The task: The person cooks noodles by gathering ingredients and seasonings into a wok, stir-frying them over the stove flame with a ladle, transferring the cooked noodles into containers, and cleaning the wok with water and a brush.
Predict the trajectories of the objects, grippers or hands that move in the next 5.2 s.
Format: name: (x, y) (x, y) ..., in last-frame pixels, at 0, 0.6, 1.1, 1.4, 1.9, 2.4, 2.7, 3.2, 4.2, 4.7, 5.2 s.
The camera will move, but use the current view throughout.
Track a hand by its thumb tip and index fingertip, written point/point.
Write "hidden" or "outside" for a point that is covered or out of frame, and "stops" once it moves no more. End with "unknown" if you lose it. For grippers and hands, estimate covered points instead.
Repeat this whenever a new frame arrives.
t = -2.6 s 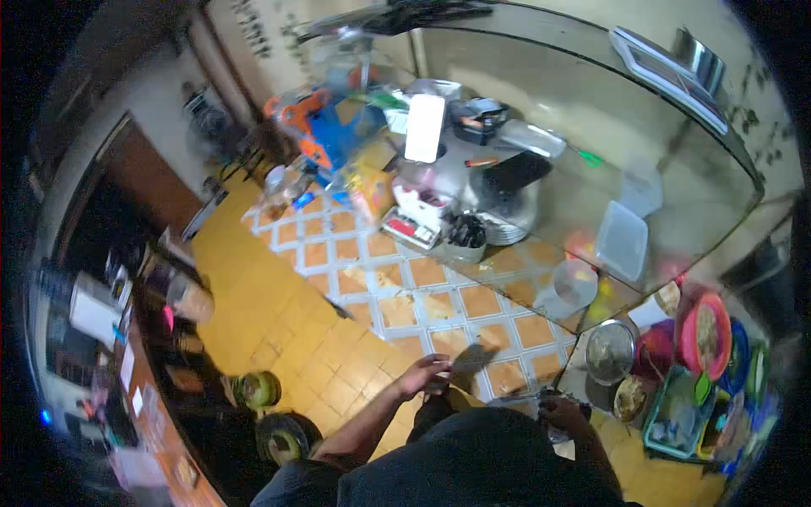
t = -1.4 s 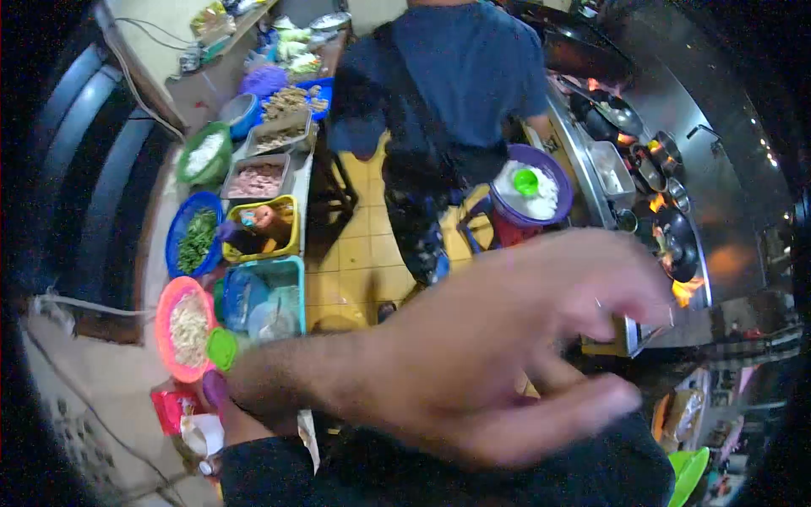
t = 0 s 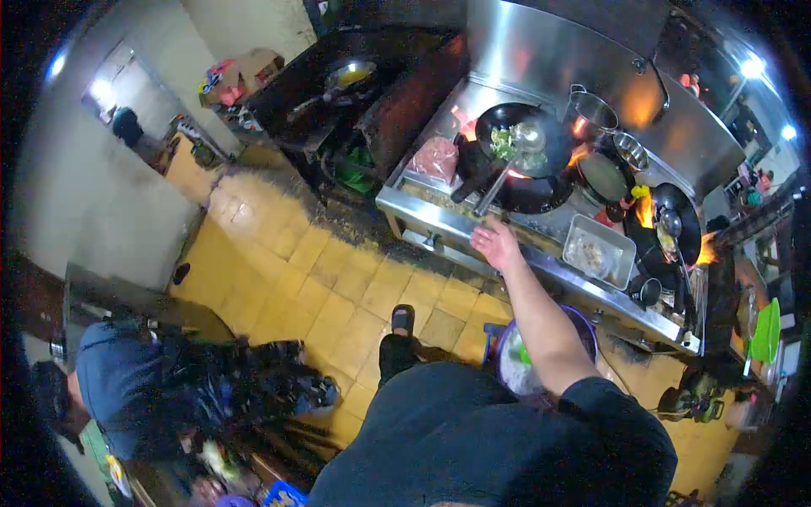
long steel ladle: (506, 171) (527, 152) (526, 151) (551, 152) (538, 158) (526, 160) (519, 164) (510, 191) hidden hidden hidden
black wok with handle: (520, 142) (520, 142) (521, 136) (518, 143) (524, 148) (517, 142) (524, 148) (509, 213) stops
left hand: (359, 433)/(362, 437) (333, 255)/(336, 255) (471, 173)/(474, 184) (473, 195)/(469, 199) (484, 177)/(485, 184) (461, 193)/(462, 197) (471, 192)/(474, 193) (464, 295)/(476, 297) (381, 345)/(383, 342) (316, 469)/(319, 473) outside
right hand: (491, 213)/(484, 219) (542, 211)/(545, 189) (532, 212)/(541, 192) (565, 221)/(566, 198) (535, 207)/(538, 207) (501, 225)/(517, 206) (499, 181)/(504, 173) (449, 343)/(452, 346) (260, 334)/(263, 332) outside outside

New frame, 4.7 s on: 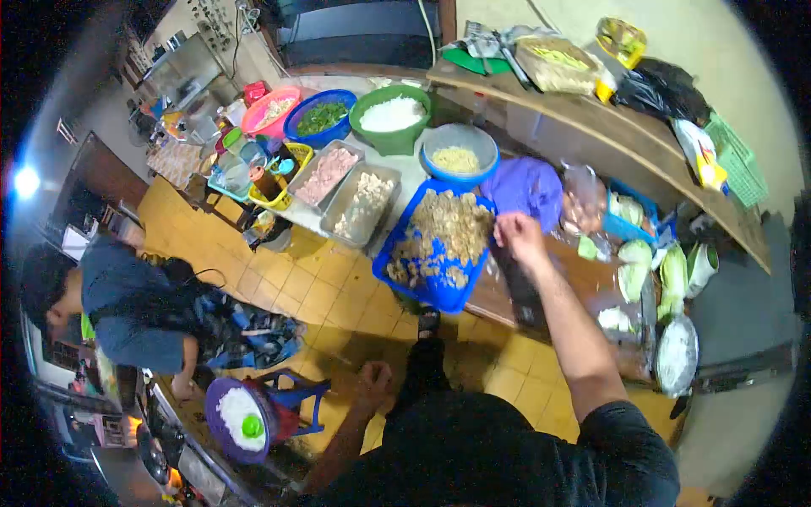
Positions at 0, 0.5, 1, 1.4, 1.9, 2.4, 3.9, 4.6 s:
bunch of yellow noodles: (455, 160) (454, 168) (469, 138) (486, 154) (480, 140) (466, 153) (418, 170) (236, 442)
left hand: (386, 370)/(384, 363) (415, 157)/(414, 154) (455, 137)/(455, 127) (454, 140)/(456, 141) (461, 146)/(465, 138) (459, 147)/(460, 133) (417, 179)/(404, 168) (221, 476)/(223, 473)
right hand: (503, 219)/(498, 223) (456, 168)/(461, 159) (471, 122)/(471, 117) (530, 138)/(521, 138) (506, 121)/(490, 122) (466, 134)/(468, 137) (394, 208)/(386, 200) (218, 449)/(225, 458)

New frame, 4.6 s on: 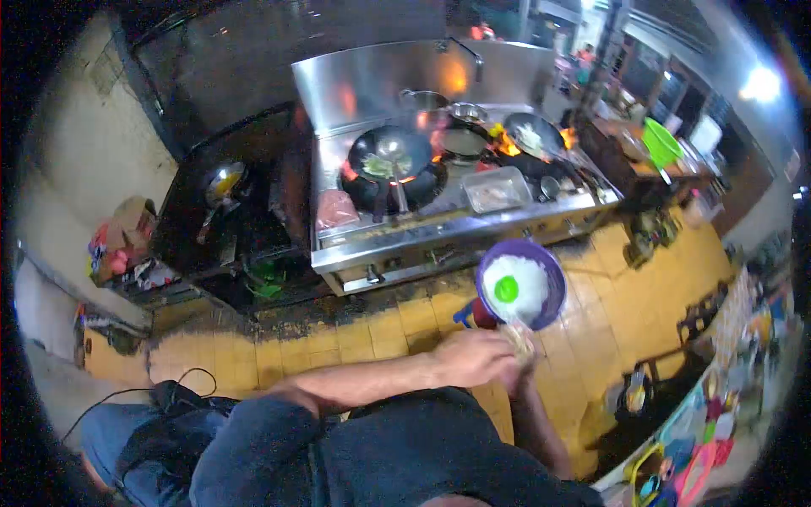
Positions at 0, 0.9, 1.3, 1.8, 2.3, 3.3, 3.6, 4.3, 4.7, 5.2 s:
long steel ladle: (397, 181) (392, 133) (384, 124) (388, 110) (383, 112) (385, 124) (407, 118) (410, 133) (395, 126) (423, 118)
black wok with handle: (389, 156) (389, 156) (386, 153) (382, 164) (376, 154) (373, 138) (382, 139) (384, 130) (377, 122) (402, 114)
bunch of yellow noodles: (517, 342) (380, 157) (380, 157) (378, 157) (370, 153) (375, 138) (380, 133) (386, 142) (377, 131) (396, 118)
left hand: (509, 363)/(508, 355) (352, 223)/(355, 231) (380, 194)/(384, 201) (391, 215)/(391, 223) (391, 199)/(391, 205) (385, 188)/(385, 194) (390, 192)/(389, 194) (390, 198)/(389, 200) (384, 187)/(381, 191) (389, 201)/(389, 206)
right hand: (527, 324)/(513, 317) (414, 182)/(414, 176) (437, 176)/(432, 161) (461, 162)/(447, 146) (462, 171)/(449, 153) (453, 176)/(442, 162) (451, 171)/(443, 158) (453, 184)/(448, 180) (448, 183)/(438, 169) (466, 168)/(452, 159)

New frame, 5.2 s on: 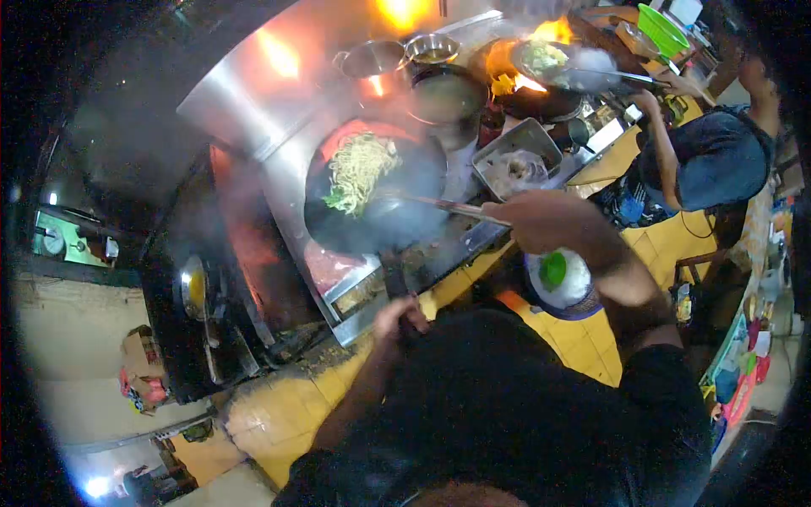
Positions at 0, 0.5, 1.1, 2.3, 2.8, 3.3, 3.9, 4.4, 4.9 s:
long steel ladle: (428, 202) (413, 187) (539, 340) (764, 309) (768, 303) (770, 310) (770, 304) (768, 304) (766, 316)
black wok with handle: (376, 188) (377, 178) (472, 261) hidden hidden hidden hidden hidden hidden
bunch of yellow noodles: (360, 169) (364, 165) (482, 260) hidden hidden hidden hidden hidden hidden
small metal spoon: hidden hidden hidden (735, 358) (735, 354) (732, 360) (753, 342) (739, 355) (734, 358)
left hand: (407, 289)/(409, 294) (398, 257)/(400, 258) (454, 317)/(456, 320) (754, 309)/(751, 308) (770, 284)/(767, 286) (778, 273)/(775, 276) (777, 265)/(775, 267) (776, 264)/(773, 266) (778, 279)/(775, 281)
right hand: (516, 225)/(483, 205) (501, 269)/(485, 238) (571, 405)/(569, 384) (736, 358)/(733, 363) (733, 365)/(731, 365) (730, 371)/(729, 369) (751, 346)/(752, 348) (737, 360)/(736, 362) (732, 365)/(731, 365)

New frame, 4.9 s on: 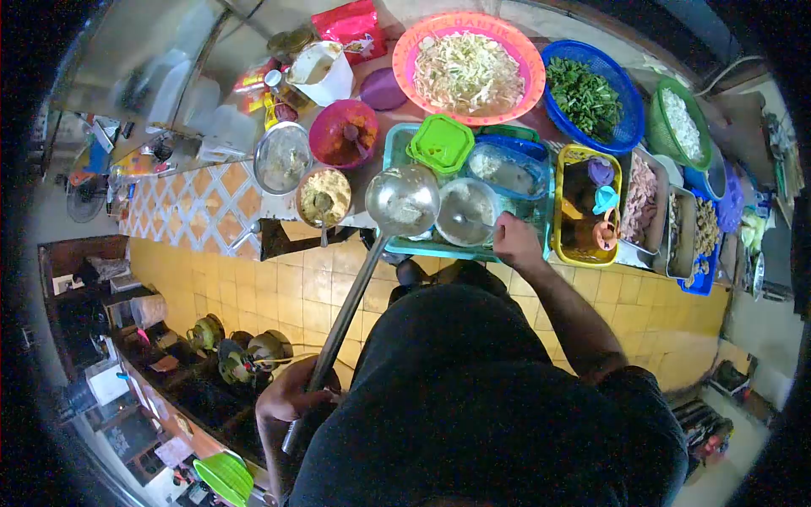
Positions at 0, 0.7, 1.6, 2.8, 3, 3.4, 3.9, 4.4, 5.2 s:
long steel ladle: (367, 266) (377, 269) (375, 271) (407, 268) (418, 265) (427, 264) (434, 262) (433, 262) (428, 255)
small metal spoon: hidden hidden hidden (517, 172) (500, 166) (511, 172) (525, 172) (509, 163) (514, 178)
left hand: (329, 393)/(333, 380) (346, 402)/(348, 387) (364, 406)/(363, 390) (373, 408)/(380, 384) (384, 409)/(391, 383) (386, 406)/(394, 383) (390, 386)/(397, 362) (393, 392)/(399, 370) (338, 365)/(344, 354)
right hand: (502, 230)/(502, 227) (521, 224)/(520, 222) (499, 217)/(500, 212) (554, 177)/(555, 165) (518, 171)/(517, 162) (538, 173)/(532, 171) (551, 184)/(550, 179) (524, 168)/(524, 164) (570, 243)/(575, 250)

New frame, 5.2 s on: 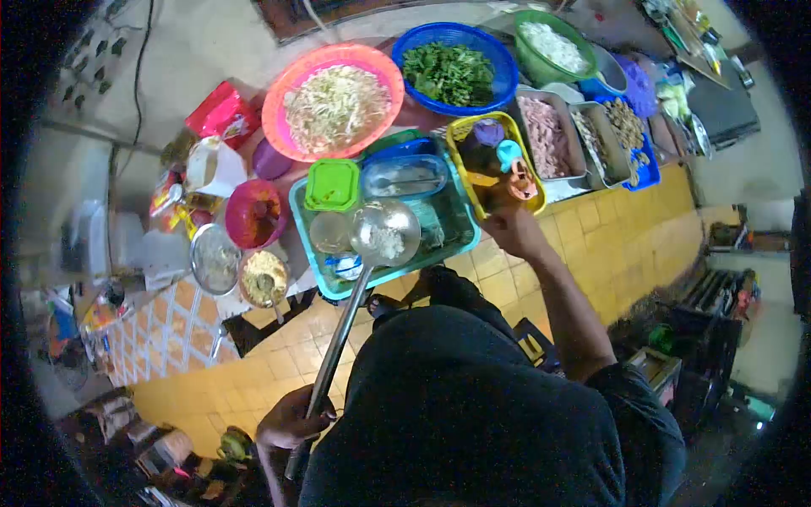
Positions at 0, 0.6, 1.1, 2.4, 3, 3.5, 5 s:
long steel ladle: (359, 289) (432, 215) (463, 219) (429, 207) (493, 228) (511, 279) (544, 259)
sauce bottle with purple cap: (485, 137) (479, 135) (503, 94) (485, 130) hidden hidden hidden
sauce bottle with orange cap: (514, 189) (514, 189) (514, 189) (511, 185) (541, 100) (585, 128) (536, 186)
left hand: (329, 418)/(331, 407) (449, 360)/(444, 345) (500, 342)/(488, 327) (364, 293)/(357, 279) (518, 346)/(505, 332) (523, 391)/(514, 376) (632, 339)/(599, 327)
right hand: (487, 212)/(497, 214) (483, 155)/(469, 123) (500, 110)/(475, 97) (503, 204)/(503, 175) (529, 118)/(510, 104) (572, 140)/(542, 128) (526, 118)/(510, 110)

